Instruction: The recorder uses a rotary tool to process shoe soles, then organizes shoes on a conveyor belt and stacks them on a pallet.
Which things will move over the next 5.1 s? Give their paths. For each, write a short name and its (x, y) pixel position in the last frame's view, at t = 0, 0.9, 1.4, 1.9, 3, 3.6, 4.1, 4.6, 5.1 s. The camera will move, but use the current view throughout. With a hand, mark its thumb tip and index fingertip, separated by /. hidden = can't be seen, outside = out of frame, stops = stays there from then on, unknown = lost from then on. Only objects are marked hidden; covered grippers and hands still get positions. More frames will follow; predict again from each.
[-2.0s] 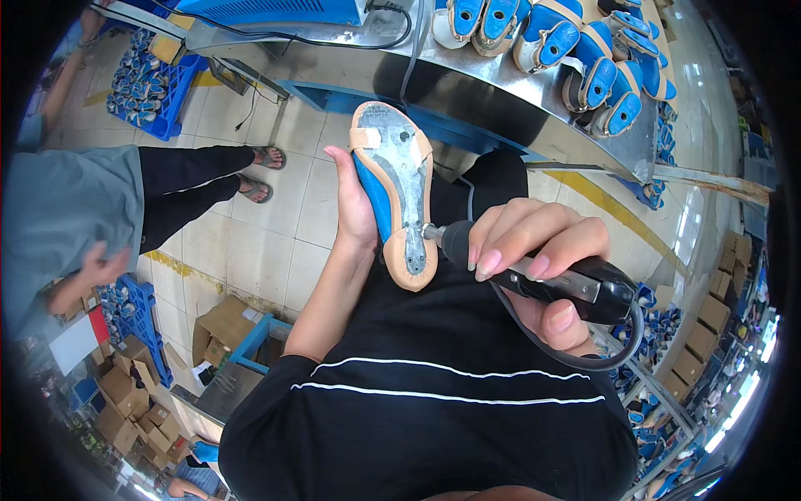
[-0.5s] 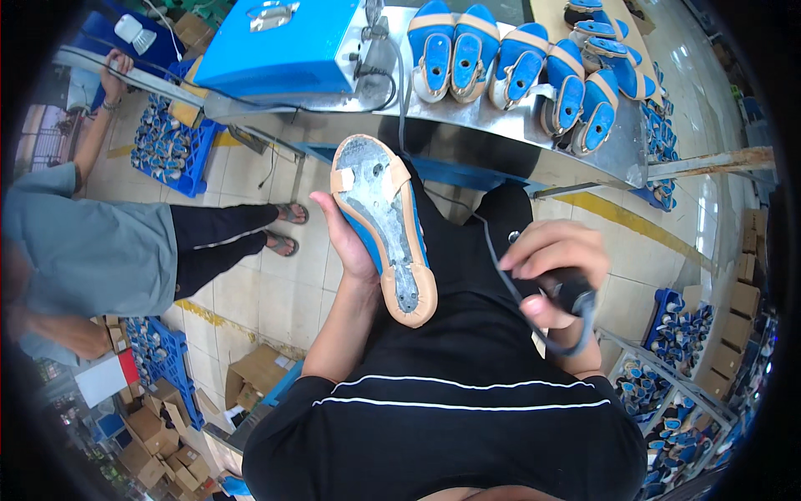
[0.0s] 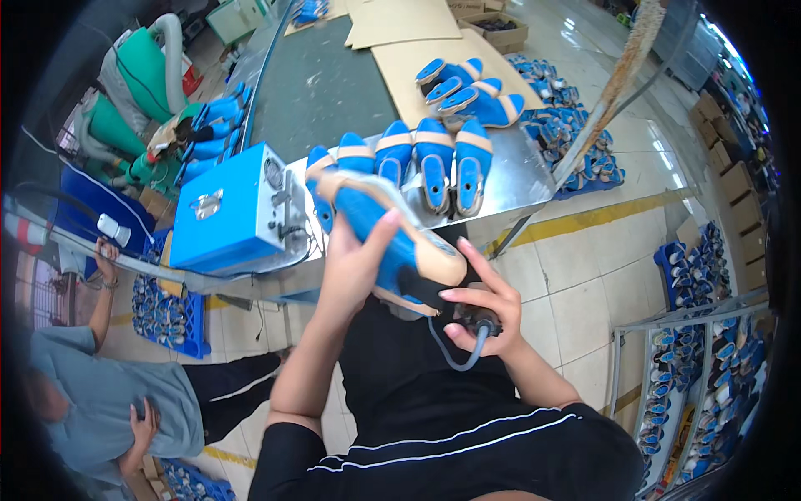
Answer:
black corded rotary tool: (476, 316) (562, 292) (571, 279) (556, 268) (339, 391) (317, 366) (320, 351) (317, 322) (318, 346)
tan sandal on blue last: (386, 232) (518, 169) stops
tan sandal on blue last: (483, 108) (483, 108) (493, 106) (426, 130) (344, 364) (333, 366) (340, 360) (338, 356) (341, 352)
left hand: (390, 213)/(383, 196) (530, 152)/(512, 133) (490, 121)/(471, 100) (390, 113)/(429, 131) (311, 383)/(376, 344) (314, 388)/(378, 344) (329, 392)/(380, 346) (331, 388)/(372, 339) (311, 377)/(374, 336)
right hand: (448, 324)/(448, 292) (564, 286)/(561, 267) (575, 270)/(573, 255) (563, 275)/(553, 246) (399, 487)/(352, 398) (351, 436)/(324, 361) (354, 415)/(322, 339) (328, 321)/(326, 298) (343, 381)/(329, 334)

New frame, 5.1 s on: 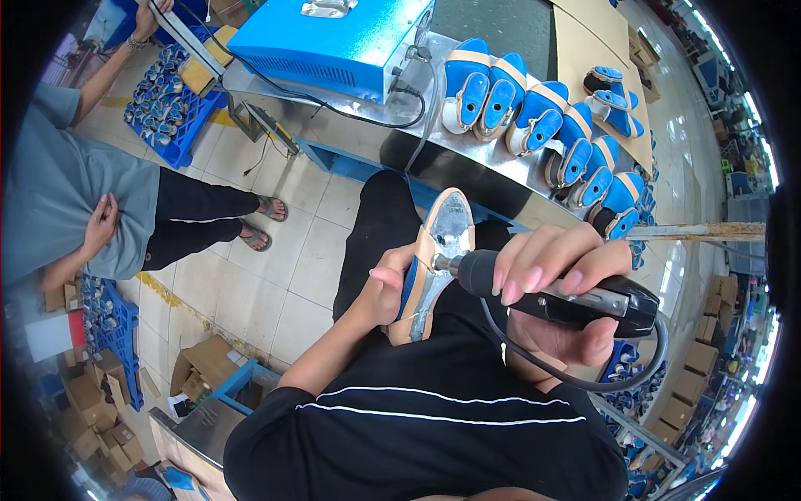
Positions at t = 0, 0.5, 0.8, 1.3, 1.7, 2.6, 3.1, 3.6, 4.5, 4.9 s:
black corded rotary tool: (553, 289) (546, 301) (543, 302) (556, 263) (563, 311) (586, 268) (590, 259) (590, 237) (583, 267) (574, 266)
tan sandal on blue last: (431, 266) (431, 270) (432, 271) (427, 271) (428, 269) (412, 266) (416, 270) (421, 274) (416, 271) (414, 270)
left hand: (378, 278)/(441, 259) (383, 284)/(444, 263) (393, 291)/(445, 264) (377, 296)/(434, 272) (365, 288)/(435, 262) (339, 269)/(414, 233) unknown
right hand: (607, 358)/(581, 285) (603, 366)/(571, 299) (577, 361)/(558, 300) (609, 283)/(575, 250) (591, 381)/(584, 316) (647, 311)/(621, 259) (627, 285)/(594, 240) (607, 253)/(583, 222) (616, 332)/(605, 268) (584, 327)/(579, 270)

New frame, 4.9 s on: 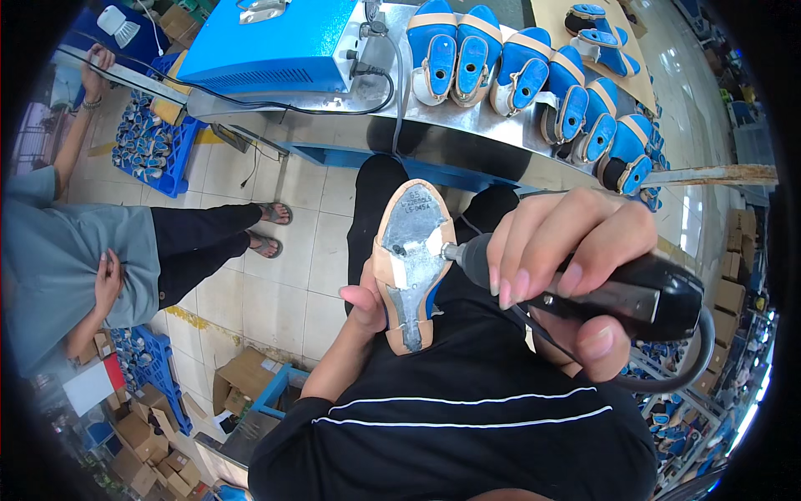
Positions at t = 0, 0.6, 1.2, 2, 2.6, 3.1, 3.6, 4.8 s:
black corded rotary tool: (576, 278) (614, 230) (584, 264) (491, 331) (481, 336) (475, 336) (474, 338) (501, 330)
tan sandal on blue last: (411, 266) (409, 259) (413, 261) (413, 252) (414, 254) (413, 254) (412, 254) (400, 252)
left hand: (337, 293)/(409, 228) (328, 274)/(391, 218) (337, 275)/(410, 224) (353, 223)/(423, 205) (357, 227)/(427, 208) (359, 227)/(430, 212) (361, 224)/(421, 208) (326, 232)/(397, 198)
right hand: (588, 364)/(583, 281) (692, 267)/(654, 206) (586, 334)/(572, 251) (505, 393)/(501, 345) (483, 397)/(479, 351) (475, 390)/(474, 347) (447, 379)/(455, 341) (499, 387)/(503, 339)

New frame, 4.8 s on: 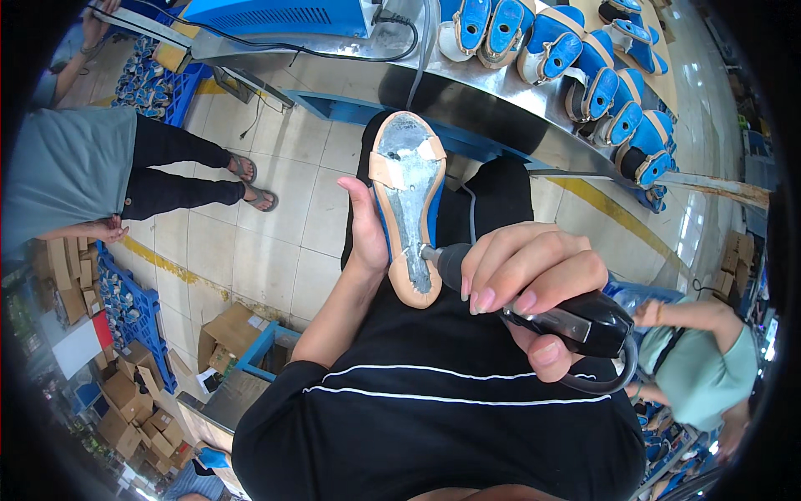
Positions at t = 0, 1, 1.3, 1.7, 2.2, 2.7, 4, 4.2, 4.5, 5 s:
black corded rotary tool: (532, 298) (555, 250) (631, 252) (637, 289) (655, 287) (652, 275) (657, 253) (691, 275) (719, 331) (650, 331)
tan sandal on blue last: (408, 208) (384, 206) (382, 192) (439, 167) (644, 88) (683, 90) (646, 72) stops
tan sandal on blue last: (640, 45) (640, 45) (640, 45) (640, 45) (640, 45) (640, 45) hidden (600, 9) (446, 136) (440, 229)
left hand: (329, 179)/(408, 150) (309, 174)/(392, 140) (294, 164)/(411, 123) (354, 99)/(496, 98) (676, 67)/(645, 32) (662, 90)/(694, 90) outside (582, 45)/outside (405, 124)/(449, 83) (371, 207)/(461, 198)
right hand: (523, 363)/(536, 309) (593, 287)/(583, 241) (671, 306)/(657, 252) (619, 326)/(623, 280) (643, 290)/(646, 275) (652, 271)/(645, 260) (666, 253)/(655, 237) (703, 317)/(697, 279) (693, 443)/(724, 393) (690, 464)/(709, 342)

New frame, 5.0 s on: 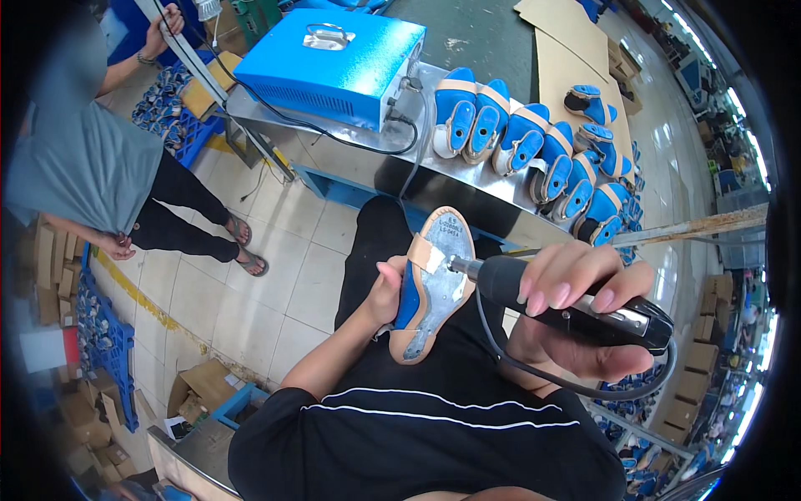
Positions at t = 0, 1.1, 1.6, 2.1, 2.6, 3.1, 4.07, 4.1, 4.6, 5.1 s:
black corded rotary tool: (566, 301) (570, 243) (560, 229) (561, 260) (549, 273) (551, 274) (577, 275) (575, 275) (564, 265) (563, 249)
left hand: (380, 265)/(444, 266) (408, 291)/(453, 285) (408, 295)/(448, 285) (394, 283)/(444, 276) (402, 288)/(444, 278) (405, 295)/(447, 279) (356, 271)/(425, 241) (354, 271)/(423, 242) (359, 275)/(426, 240) (362, 278)/(425, 240)
right hand: (644, 387)/(611, 298) (618, 261)/(581, 222) (598, 226)/(574, 204) (632, 307)/(602, 249) (609, 327)/(583, 268) (592, 327)/(577, 272) (640, 324)/(624, 273) (633, 322)/(617, 270) (592, 299)/(578, 261) (566, 266)/(563, 239)

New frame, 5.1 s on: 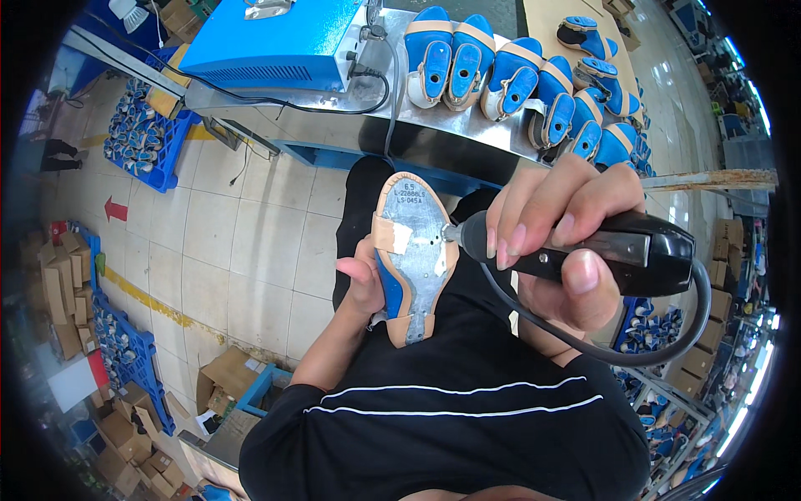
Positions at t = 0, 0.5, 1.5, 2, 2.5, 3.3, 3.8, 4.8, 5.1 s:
black corded rotary tool: (573, 247) (580, 285) (549, 271) (544, 260) (499, 317) (486, 318) (484, 313) (534, 262) (509, 280)
tan sandal on blue last: (411, 258) (406, 250) (403, 248) (403, 243) (404, 243) (404, 243) (405, 242) (388, 237) (384, 236)
left hand: (335, 270)/(408, 208) (324, 248)/(400, 208) (330, 245)/(406, 204) (327, 225)/(403, 198) (333, 216)/(409, 201) (335, 219)/(411, 203) (336, 218)/(413, 204) (316, 210)/(379, 184) (305, 216)/(370, 180)
right hand: (578, 282)/(574, 224) (630, 357)/(625, 287) (538, 319)/(548, 265) (580, 311)/(580, 257) (503, 382)/(504, 336) (478, 370)/(479, 326) (475, 366)/(478, 319) (586, 297)/(574, 254) (535, 322)/(534, 281)

